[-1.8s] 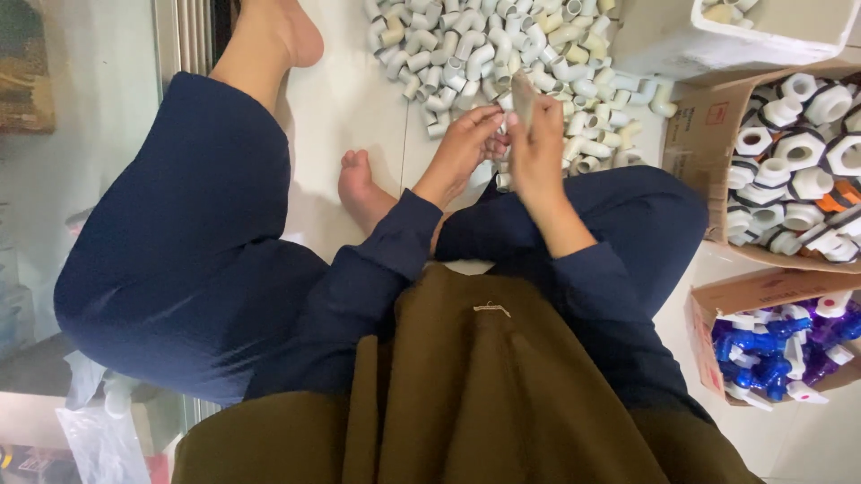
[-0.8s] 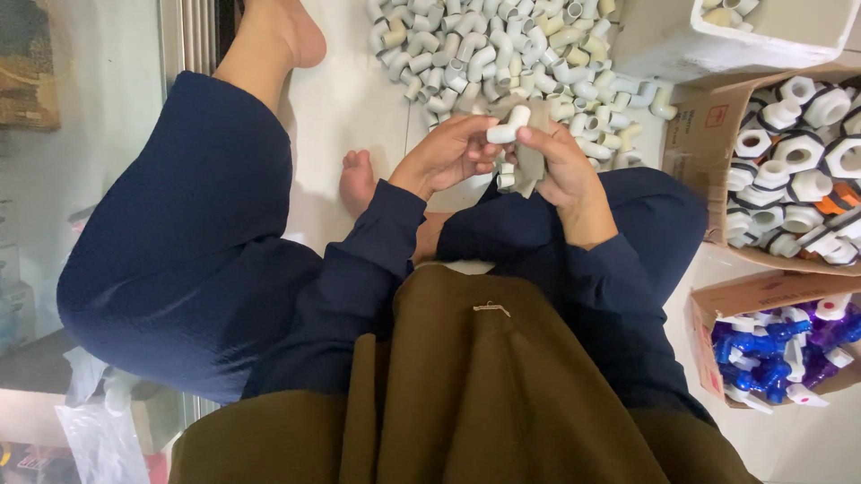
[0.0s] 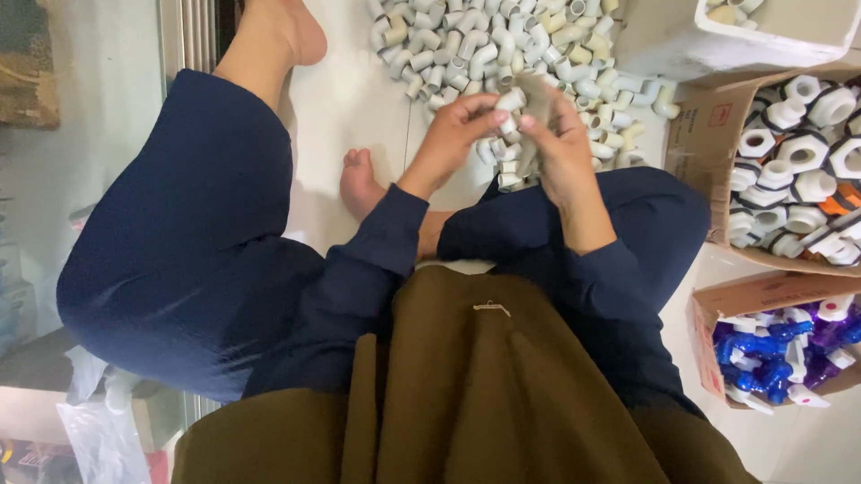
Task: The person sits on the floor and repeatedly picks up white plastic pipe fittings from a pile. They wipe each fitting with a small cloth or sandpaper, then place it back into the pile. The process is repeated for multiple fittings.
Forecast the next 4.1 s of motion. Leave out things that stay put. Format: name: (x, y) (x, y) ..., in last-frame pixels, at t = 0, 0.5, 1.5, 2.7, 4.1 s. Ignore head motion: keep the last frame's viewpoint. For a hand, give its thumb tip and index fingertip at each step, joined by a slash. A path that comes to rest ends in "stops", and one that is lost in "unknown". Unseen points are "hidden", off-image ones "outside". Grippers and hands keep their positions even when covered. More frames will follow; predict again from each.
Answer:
small grey-beige cloth: (534, 110) (534, 145) (641, 92) (526, 107) (532, 115)
white plastic elbow fitting: (510, 110) (507, 119) (649, 23) hidden hidden
white plastic elbow fitting: hidden hidden hidden (514, 119) (493, 112)
left hand: (503, 114)/(509, 101) (500, 127)/(502, 105) (506, 134)/(502, 121) (509, 123)/(513, 126) (483, 106)/(498, 103)
right hand: (521, 115)/(527, 81) (512, 126)/(515, 119) (665, 45)/(631, 51) (514, 125)/(516, 96) (502, 128)/(519, 101)

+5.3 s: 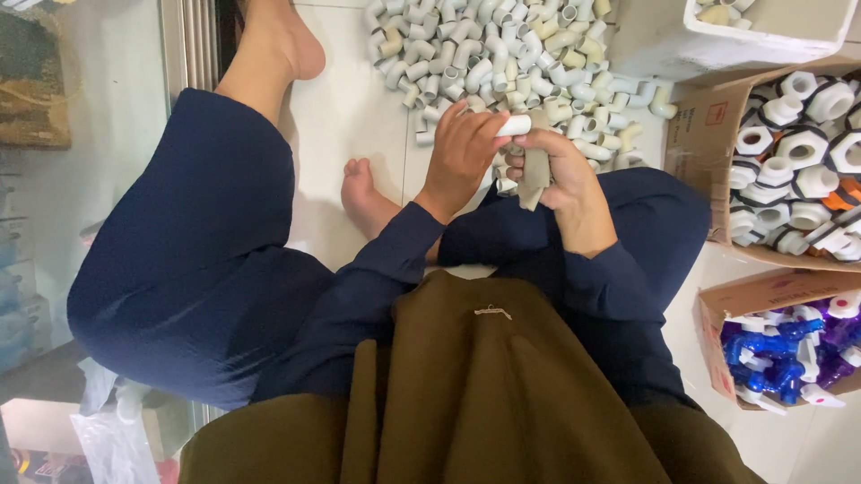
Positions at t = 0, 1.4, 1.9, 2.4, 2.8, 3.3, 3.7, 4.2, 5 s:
small grey-beige cloth: (535, 164) (539, 130) (505, 115) (514, 106) (530, 154) (524, 134) (537, 137) (522, 114) (683, 53)
white plastic elbow fitting: hidden (463, 125) (481, 121) (493, 122) (504, 129) (500, 108) (516, 125) (497, 124) hidden
left hand: (505, 135)/(505, 109) (469, 124)/(461, 119) (479, 106)/(488, 103) (494, 110)/(497, 106) (504, 116)/(498, 100) (502, 111)/(495, 100) (509, 129)/(492, 110) (502, 134)/(489, 90) (466, 128)/(463, 135)
right hand: (516, 142)/(506, 126) (539, 111)/(541, 98) (490, 127)/(490, 99) (512, 120)/(509, 86) (515, 119)/(509, 129) (520, 113)/(516, 119) (511, 124)/(520, 127) (517, 119)/(513, 101) (722, 24)/(669, 22)

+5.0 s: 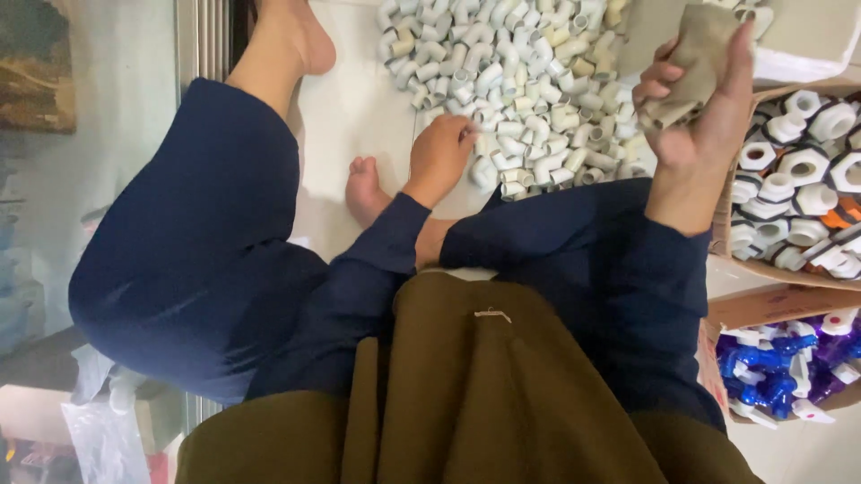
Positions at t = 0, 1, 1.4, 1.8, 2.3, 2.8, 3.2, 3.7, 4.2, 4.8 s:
small grey-beige cloth: (696, 65) (525, 105) (549, 167) (546, 134) (536, 126) (541, 163) (533, 108) (635, 98) (537, 135) (543, 165)
white plastic elbow fitting: hidden (509, 124) (521, 127) (525, 122) (521, 138) (513, 117) (506, 122) hidden hidden hidden
white plastic elbow fitting: hidden hidden hidden (443, 126) (443, 126) hidden hidden hidden (459, 126) (517, 136)
left hand: (474, 130)/(470, 136) (514, 134)/(505, 118) (518, 133)/(513, 111) (522, 119)/(518, 116) (511, 129)/(509, 123) (515, 128)/(504, 112) (506, 127)/(494, 118) (484, 118)/(472, 132) (459, 136)/(444, 127) (512, 148)/(513, 120)
right hand: (736, 37)/(682, 33) (533, 116)/(524, 105) (535, 124)/(522, 134) (507, 130)/(546, 128) (507, 139)/(516, 121) (526, 127)/(532, 138) (527, 118)/(517, 102) (665, 58)/(622, 55) (540, 125)/(542, 111) (532, 120)/(518, 137)

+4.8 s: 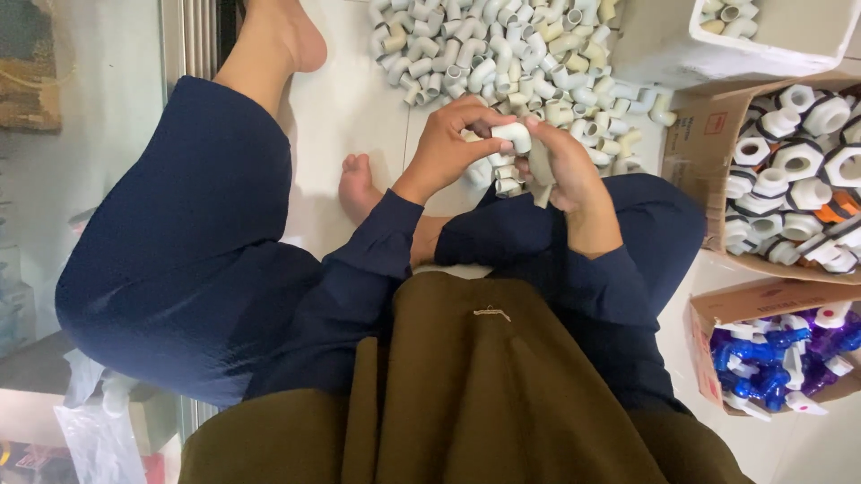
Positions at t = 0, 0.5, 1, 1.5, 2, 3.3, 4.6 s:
small grey-beige cloth: (540, 164) (530, 129) (521, 123) (534, 133) (521, 112) (536, 107) (561, 116)
white plastic elbow fitting: (513, 136) (510, 131) (501, 131) (501, 118) (492, 112) hidden hidden
left hand: (508, 148)/(509, 119) (503, 118)/(509, 113) (494, 116)/(503, 106) (503, 132)/(497, 108) (500, 132)/(495, 93) (501, 124)/(495, 113) (500, 108)/(515, 108)
right hand: (528, 119)/(514, 135) (498, 126)/(535, 128) (494, 134)/(505, 109) (507, 128)/(511, 117) (504, 118)/(505, 100) (536, 124)/(541, 101) (523, 127)/(553, 104)

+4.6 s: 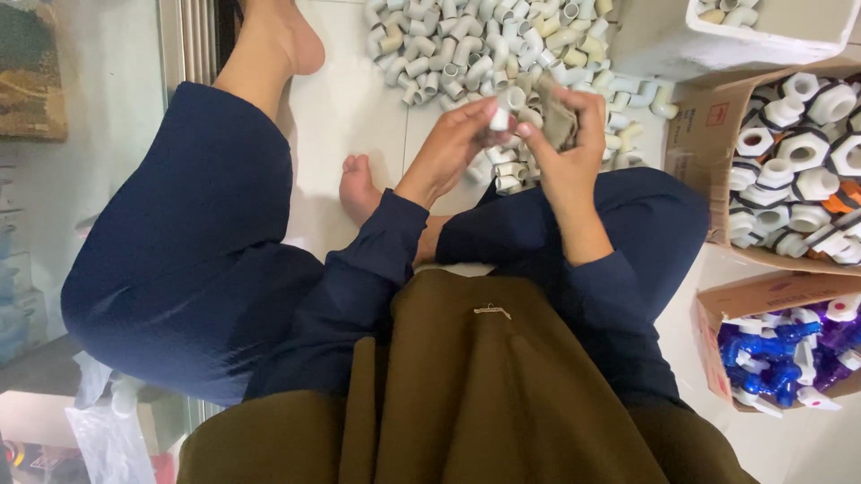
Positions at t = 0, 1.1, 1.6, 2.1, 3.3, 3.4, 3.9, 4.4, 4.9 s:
small grey-beige cloth: (554, 114) (539, 103) (675, 69) (571, 120) (521, 125) (510, 122) (531, 117) (555, 129) (546, 133)
white plastic elbow fitting: (479, 168) (479, 168) (479, 168) (482, 172) (492, 107) (489, 109) (512, 127) (527, 116) (520, 136)
left hand: (494, 107)/(510, 107) (507, 137)/(505, 118) (498, 137)/(486, 136) (482, 175)/(477, 169) (480, 97)/(489, 93) (488, 106)/(491, 99) (512, 134)/(508, 108) (512, 127)/(509, 105) (501, 127)/(509, 132)
right hand: (516, 125)/(547, 102) (534, 112)/(525, 90) (718, 27)/(677, 36) (582, 107)/(575, 104) (518, 120)/(521, 86) (499, 130)/(509, 86) (531, 117)/(518, 102) (510, 129)/(538, 117) (493, 146)/(525, 122)

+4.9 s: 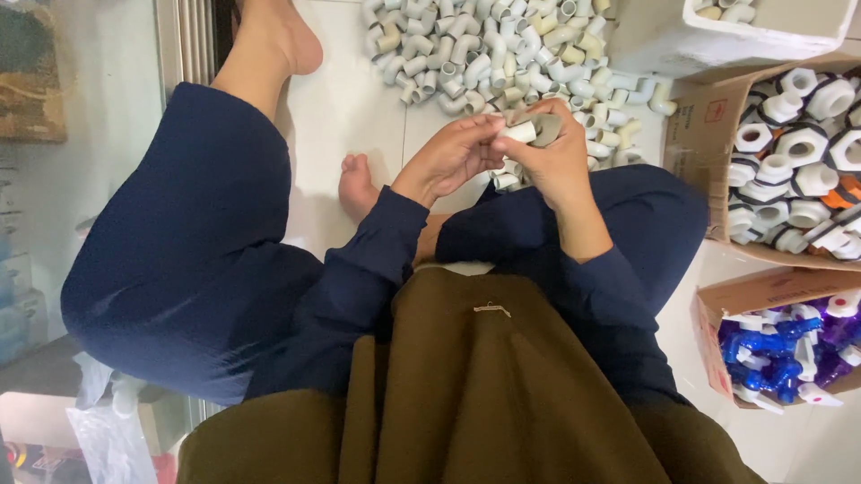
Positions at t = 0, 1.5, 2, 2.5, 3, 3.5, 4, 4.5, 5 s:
small grey-beige cloth: (545, 129) (507, 106) (541, 178) (532, 121) (529, 114) (509, 131) (534, 155) (674, 70) (586, 120)
white plastic elbow fitting: hidden (492, 121) (514, 141) (518, 116) (512, 121) (488, 106) (511, 116) hidden hidden
left hand: (500, 124)/(508, 129) (504, 129)/(490, 112) (513, 152)/(511, 124) (519, 119)/(516, 116) (509, 122)/(511, 133) (492, 102)/(498, 115) (506, 122)/(505, 104) (510, 139)/(511, 133) (489, 158)/(465, 157)
right hand: (491, 143)/(524, 119) (510, 121)/(502, 100) (518, 117)/(505, 142) (526, 114)/(525, 139) (545, 106)/(523, 95) (499, 132)/(504, 104) (532, 112)/(518, 125) (683, 44)/(656, 40) (577, 134)/(598, 110)

